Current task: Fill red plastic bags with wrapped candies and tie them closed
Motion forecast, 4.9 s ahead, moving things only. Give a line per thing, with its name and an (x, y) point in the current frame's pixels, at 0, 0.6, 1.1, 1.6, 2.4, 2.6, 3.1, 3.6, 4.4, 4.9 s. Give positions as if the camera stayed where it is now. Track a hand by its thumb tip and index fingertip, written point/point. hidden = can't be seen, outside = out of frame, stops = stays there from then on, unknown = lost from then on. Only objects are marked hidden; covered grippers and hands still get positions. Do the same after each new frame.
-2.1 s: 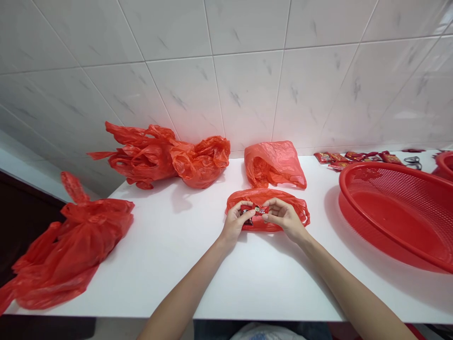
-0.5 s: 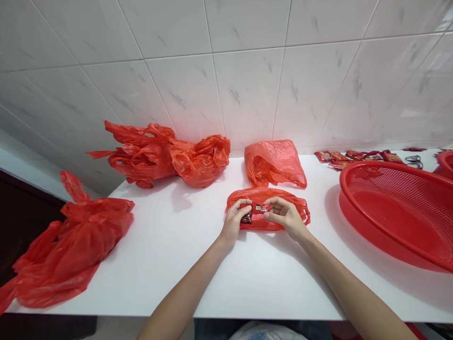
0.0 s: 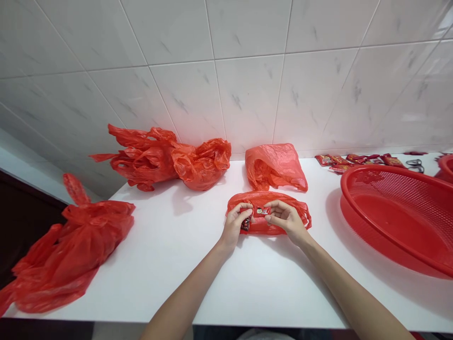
dark brown wrapped candy: (246, 224) (249, 215) (252, 213) (254, 214) (256, 220) (256, 219) (263, 206) (270, 201) (262, 212) (262, 216)
red wrapped candy with white label: (262, 211) (264, 208) (268, 203) (257, 207) (254, 208) (254, 208) (252, 212) (255, 209) (253, 217) (253, 221)
left hand: (253, 208)/(252, 209) (249, 216)/(248, 200) (257, 215)/(248, 199) (260, 216)/(253, 203) (255, 209)/(254, 216) (254, 209)/(255, 214) (252, 209)/(254, 208) (253, 209)/(253, 207) (257, 213)/(257, 214) (257, 215)/(257, 217)
right hand: (265, 217)/(265, 210) (267, 213)/(267, 206) (269, 208)/(271, 202) (266, 210)/(267, 206) (260, 222)/(261, 225) (261, 220)/(263, 224) (268, 210)/(272, 215) (274, 206)/(276, 210) (267, 215)/(268, 217) (268, 218)/(268, 220)

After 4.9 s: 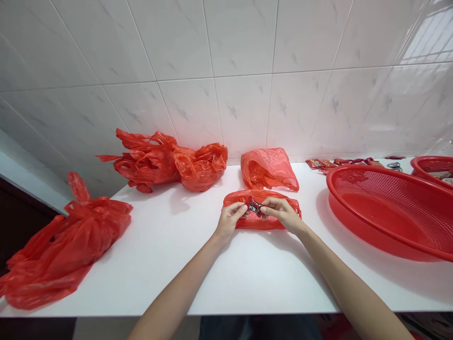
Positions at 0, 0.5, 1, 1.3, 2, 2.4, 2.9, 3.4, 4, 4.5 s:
dark brown wrapped candy: (255, 208) (255, 207) (255, 209) (256, 208) (255, 210) (254, 211) (253, 210) (253, 210) (261, 200) (258, 212)
left hand: (250, 206)/(251, 210) (249, 205)/(249, 210) (251, 206)/(251, 212) (250, 206)/(251, 212) (248, 205)/(250, 210) (249, 205)/(250, 210) (248, 205)/(250, 210) (248, 205)/(250, 210) (238, 209)/(242, 203) (248, 213)/(254, 204)

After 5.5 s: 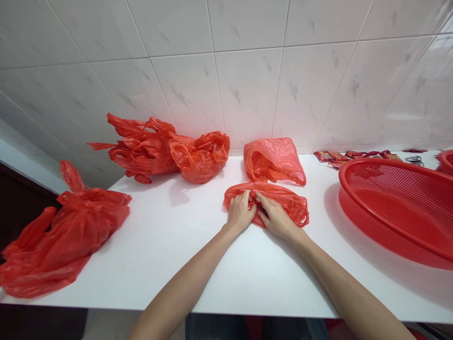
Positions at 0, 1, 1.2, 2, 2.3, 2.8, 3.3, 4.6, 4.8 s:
red wrapped candy with white label: (253, 200) (259, 202) (259, 202) (262, 207) stops
left hand: (252, 205)/(253, 195) (258, 198)/(256, 202) (256, 200)/(256, 205) (261, 203)/(265, 209) (260, 201)/(266, 215) (261, 204)/(263, 218) (254, 201)/(261, 217) (258, 208)/(261, 206) (258, 208)/(261, 205)
right hand: (261, 210)/(252, 193) (264, 199)/(265, 208) (264, 200)/(267, 210) (264, 202)/(267, 215) (265, 202)/(268, 215) (264, 203)/(268, 216) (269, 200)/(271, 214) (261, 210)/(268, 218) (261, 210)/(269, 220)

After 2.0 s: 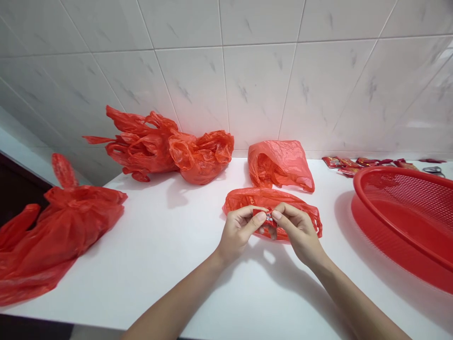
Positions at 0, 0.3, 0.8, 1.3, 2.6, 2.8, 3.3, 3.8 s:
left hand: (269, 213)/(273, 219) (268, 210)/(273, 226) (269, 214)/(270, 229) (260, 210)/(268, 228) (265, 218)/(267, 215) (265, 218)/(268, 214) (265, 221)/(268, 208) (264, 217)/(260, 202)
right hand: (273, 212)/(274, 227) (273, 212)/(276, 227) (272, 212)/(276, 227) (278, 210)/(280, 225) (269, 220)/(276, 230) (268, 220)/(276, 232) (272, 218)/(270, 209) (271, 218)/(271, 206)

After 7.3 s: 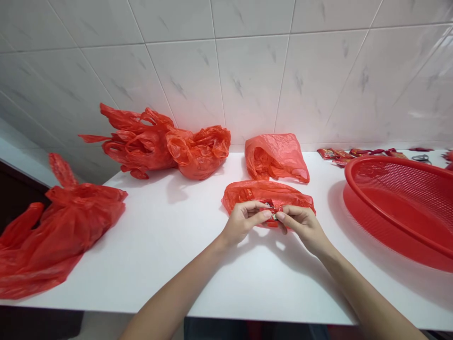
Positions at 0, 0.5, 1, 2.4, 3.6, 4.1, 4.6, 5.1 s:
left hand: (272, 212)/(272, 214) (276, 215)/(274, 215) (277, 218)/(276, 213) (277, 216)/(269, 229) (276, 216)/(273, 224) stops
right hand: (277, 212)/(284, 229) (273, 217)/(278, 225) (274, 214)/(282, 225) (280, 208)/(280, 215) (276, 214)/(280, 223) (274, 215)/(277, 222) stops

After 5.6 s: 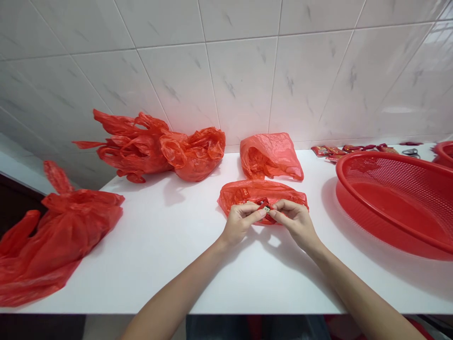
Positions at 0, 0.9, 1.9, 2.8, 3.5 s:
red wrapped candy with white label: (268, 212) (266, 207) (264, 211) (266, 205) (306, 193)
left hand: (269, 209)/(266, 222) (266, 207)/(259, 224) (263, 203)/(265, 218) (266, 210)/(266, 220) (251, 202)/(255, 201)
right hand: (270, 209)/(273, 216) (268, 210)/(269, 213) (268, 206)/(270, 215) (269, 205)/(269, 213) (306, 186)/(307, 189)

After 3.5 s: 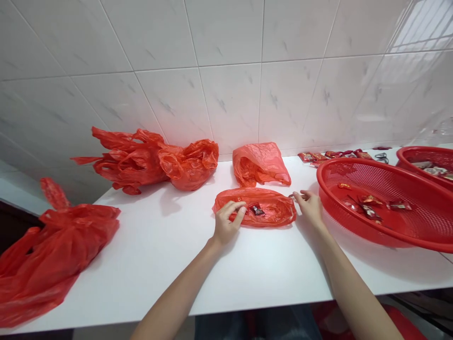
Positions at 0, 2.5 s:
left hand: (243, 208)/(247, 207) (228, 205)/(229, 200)
right hand: (292, 191)/(294, 193) (370, 216)/(369, 211)

